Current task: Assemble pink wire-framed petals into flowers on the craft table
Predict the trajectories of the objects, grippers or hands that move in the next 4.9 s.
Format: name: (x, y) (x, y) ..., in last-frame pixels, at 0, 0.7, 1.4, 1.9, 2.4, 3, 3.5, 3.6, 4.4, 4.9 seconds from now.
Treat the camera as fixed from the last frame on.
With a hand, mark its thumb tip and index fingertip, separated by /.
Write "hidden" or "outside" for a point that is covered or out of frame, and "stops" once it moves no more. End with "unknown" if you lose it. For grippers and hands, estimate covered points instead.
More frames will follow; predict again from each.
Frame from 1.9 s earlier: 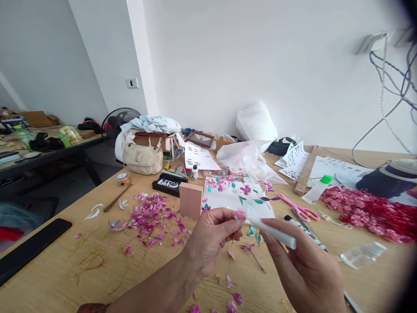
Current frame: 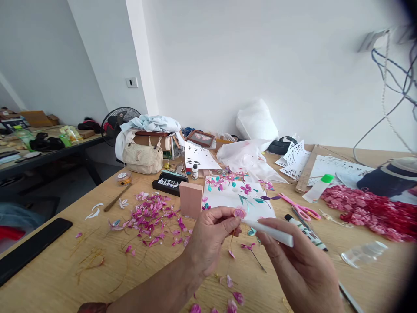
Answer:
white pen-shaped tool: (270, 230) (347, 228) (304, 242) (300, 238) (299, 243) hidden hidden hidden hidden hidden
small pink wire-framed petal flower: (239, 213) (245, 220) (249, 232) (250, 232) (250, 231) (247, 239) (251, 231) (252, 230) (257, 231) (257, 236)
left hand: (244, 216)/(245, 214) (249, 225)/(249, 227) (255, 237)/(254, 237) (256, 238)/(257, 237) (256, 237)/(255, 235) (253, 241)/(249, 241) (252, 239)/(255, 234) (252, 238)/(255, 233) (258, 240)/(259, 236) (256, 247)/(263, 242)
right hand: (261, 235)/(259, 226) (318, 216)/(309, 207) (292, 237)/(294, 240) (290, 239)/(291, 240) (314, 249)/(311, 248) (247, 232)/(254, 246) (253, 227)/(257, 238) (254, 225)/(258, 238) (259, 227)/(257, 225) (255, 236)/(257, 240)

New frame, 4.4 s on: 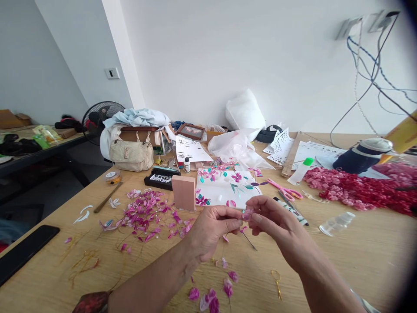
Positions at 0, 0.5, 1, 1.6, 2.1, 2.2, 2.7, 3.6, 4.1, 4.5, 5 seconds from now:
right hand: (248, 211)/(246, 209) (245, 219)/(247, 223) (246, 213)/(246, 215) (241, 216)/(245, 210) (242, 214)/(244, 215) (241, 213)/(245, 217) (242, 219)/(245, 216) (243, 212)/(246, 221) (252, 207)/(249, 215) (240, 216)/(244, 225) (241, 218)/(246, 227)

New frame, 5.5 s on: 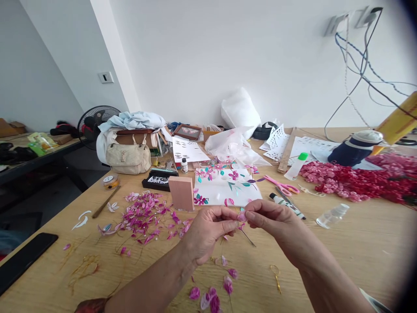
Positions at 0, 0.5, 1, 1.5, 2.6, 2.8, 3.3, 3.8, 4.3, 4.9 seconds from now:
small pink wire-framed petal flower: (241, 217) (240, 214) (246, 209) stops
left hand: (243, 223)/(243, 221) (241, 220)/(242, 212) (249, 215)/(249, 209) (249, 217)/(249, 210) (251, 216)/(249, 209) (251, 217)/(249, 209) (249, 216)/(249, 209) (248, 217)/(247, 210) stops
right hand: (244, 213)/(247, 220) (241, 208)/(247, 219) (248, 204)/(250, 212) (248, 205)/(252, 215) stops

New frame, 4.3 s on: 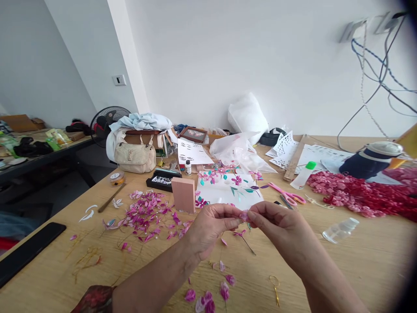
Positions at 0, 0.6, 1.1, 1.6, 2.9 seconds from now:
left hand: (246, 222)/(247, 216) (245, 221)/(246, 215) (247, 219)/(246, 215) (247, 213)/(245, 216) (244, 225)/(244, 217)

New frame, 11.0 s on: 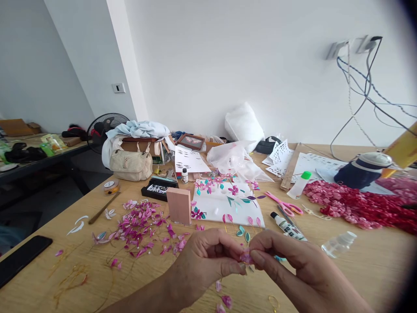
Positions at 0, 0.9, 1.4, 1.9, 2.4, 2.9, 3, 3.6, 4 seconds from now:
small pink wire-framed petal flower: (246, 256) (245, 253) (245, 252) (244, 252) (242, 249) (238, 241) (237, 240) (234, 237) (234, 237)
left hand: (251, 275)/(245, 256) (249, 269)/(243, 253) (247, 269)/(242, 251) (247, 266)/(241, 249) (246, 262)/(240, 247) (243, 252)/(238, 242) (241, 251)/(237, 241) (238, 246)/(236, 238) (238, 246)/(235, 237)
right hand: (250, 251)/(252, 269) (250, 248)/(250, 264) (247, 248)/(249, 264) (248, 247)/(250, 264) (245, 245)/(247, 261) (241, 235)/(243, 250) (241, 234)/(243, 249) (239, 232)/(242, 246) (238, 232)/(241, 244)

